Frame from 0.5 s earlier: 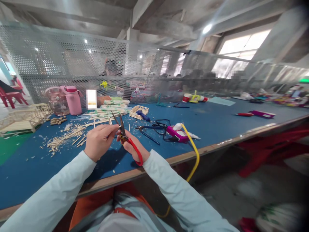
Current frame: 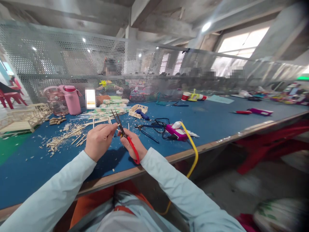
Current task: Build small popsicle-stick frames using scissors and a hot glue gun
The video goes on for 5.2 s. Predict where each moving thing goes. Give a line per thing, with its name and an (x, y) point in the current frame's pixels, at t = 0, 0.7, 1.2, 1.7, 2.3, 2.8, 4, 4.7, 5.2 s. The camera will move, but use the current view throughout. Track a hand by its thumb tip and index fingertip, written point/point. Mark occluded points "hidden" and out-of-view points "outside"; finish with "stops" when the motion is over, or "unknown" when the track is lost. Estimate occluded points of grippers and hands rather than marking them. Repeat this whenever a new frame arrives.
red and yellow handled scissors: (124, 135) (124, 136) (125, 136) (125, 137) (126, 136) (132, 125) (122, 135) (143, 129) (147, 128)
small wooden stick: (117, 126) (118, 125) (119, 126) (119, 125) (119, 126) (119, 126) (116, 125) (103, 116) hidden
left hand: (114, 128)/(117, 126) (116, 127)/(117, 127) (118, 129)/(119, 127) (119, 128)/(120, 126) (118, 129)/(120, 126) (119, 127)/(121, 127) (115, 126)/(116, 126) (101, 120)/(105, 115) (107, 129)/(109, 121)
right hand: (121, 138)/(118, 137) (121, 142)/(115, 132) (125, 143)/(114, 131) (124, 147)/(115, 128) (123, 140)/(117, 137) (125, 130)/(128, 124) (121, 141)/(115, 133) (141, 127)/(143, 124) (107, 131)/(109, 131)

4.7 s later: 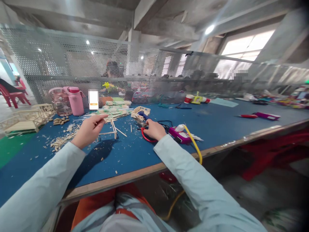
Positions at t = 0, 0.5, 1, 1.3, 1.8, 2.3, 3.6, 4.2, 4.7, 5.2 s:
open wooden stick frame: (107, 130) (105, 126) (105, 129) (105, 129) (106, 129) (107, 124) (108, 123) (108, 123) (108, 123) (107, 121)
left hand: (104, 122)/(108, 117) (110, 131)/(112, 123) (91, 139)/(95, 137) (101, 142)/(99, 142) (102, 139)/(99, 142) (104, 132)/(101, 138) (103, 128)/(101, 130) (103, 127)/(101, 130) (103, 127)/(101, 130) (101, 130)/(100, 130)
right hand: (144, 130)/(145, 126) (110, 133)/(111, 133) (112, 137)/(113, 140) (110, 138)/(111, 139) (122, 131)/(119, 129) (117, 128)/(116, 127) (117, 126)/(116, 125) (117, 125)/(116, 125) (118, 126)/(115, 125) (116, 128)/(115, 125)

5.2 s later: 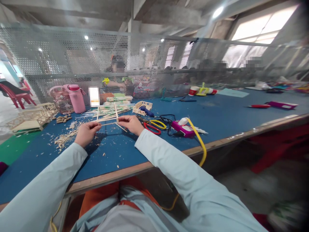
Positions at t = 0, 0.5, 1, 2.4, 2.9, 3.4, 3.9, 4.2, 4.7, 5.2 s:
open wooden stick frame: (108, 117) (105, 117) (104, 119) (106, 115) (107, 123) (106, 124) (106, 123) (106, 124) (106, 124) (107, 118)
left hand: (103, 126)/(102, 127) (102, 126)/(99, 128) (100, 126)/(98, 128) (103, 125)/(103, 125) (104, 132)/(102, 135) (105, 134)/(103, 137) (104, 135)/(103, 137) (103, 137)/(102, 137) (103, 135)/(101, 138) (104, 127)/(102, 131)
right hand: (118, 124)/(116, 120) (116, 124)/(114, 117) (115, 126)/(113, 117) (118, 121)/(116, 118) (117, 128)/(116, 127) (125, 127)/(121, 124) (117, 130)/(117, 129) (117, 130)/(117, 130) (116, 131)/(118, 130) (117, 123)/(115, 120)

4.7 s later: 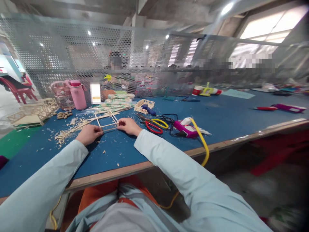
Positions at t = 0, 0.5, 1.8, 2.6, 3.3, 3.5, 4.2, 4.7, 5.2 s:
open wooden stick frame: (107, 121) (108, 115) (109, 115) (106, 116) (107, 114) (108, 115) (107, 120) (108, 121) (109, 117)
left hand: (104, 132)/(102, 135) (104, 124)/(102, 128) (104, 120)/(105, 122) (100, 118)/(99, 120) (103, 122)/(102, 124) (102, 123)/(102, 124) (103, 132)/(103, 132) (103, 132)/(103, 133) (103, 123)/(103, 126)
right hand: (117, 128)/(119, 127) (118, 120)/(116, 117) (119, 118)/(117, 118) (123, 111)/(120, 113) (117, 122)/(115, 118) (117, 122)/(115, 120) (117, 127)/(118, 126) (117, 129)/(119, 127) (118, 122)/(120, 122)

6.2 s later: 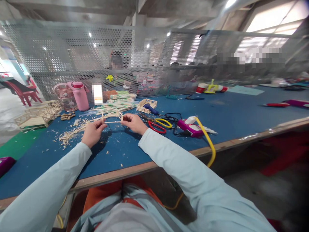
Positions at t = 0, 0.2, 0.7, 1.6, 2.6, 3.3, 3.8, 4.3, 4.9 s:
left hand: (106, 124)/(107, 121) (107, 124)/(107, 123) (108, 127)/(108, 129) (106, 123)/(106, 128) (107, 123)/(106, 127) (105, 125)/(105, 126) (108, 127)/(106, 131) (107, 126)/(104, 134) (107, 126)/(103, 135)
right hand: (120, 122)/(123, 123) (120, 122)/(123, 123) (121, 123)/(122, 123) (120, 123)/(123, 124) (121, 121)/(117, 119) (121, 122)/(119, 121) (121, 123)/(120, 123) (120, 122)/(118, 123) (146, 113)/(148, 110)

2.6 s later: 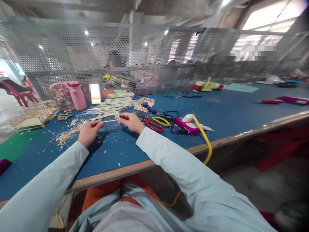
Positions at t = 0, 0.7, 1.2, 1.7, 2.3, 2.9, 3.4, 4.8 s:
blue hot glue gun: (149, 108) (149, 108) (149, 108) (149, 108) (145, 106) (143, 102) (134, 116) (134, 116)
left hand: (104, 122)/(104, 126) (102, 125)/(103, 125) (105, 126)/(104, 130) (105, 126)/(101, 133) stops
right hand: (118, 120)/(115, 118) (119, 121)/(117, 120) (119, 122)/(117, 122) (118, 121)/(116, 122) (143, 112)/(146, 108) (137, 108)/(138, 107) (133, 119)/(133, 120) (131, 121)/(131, 117)

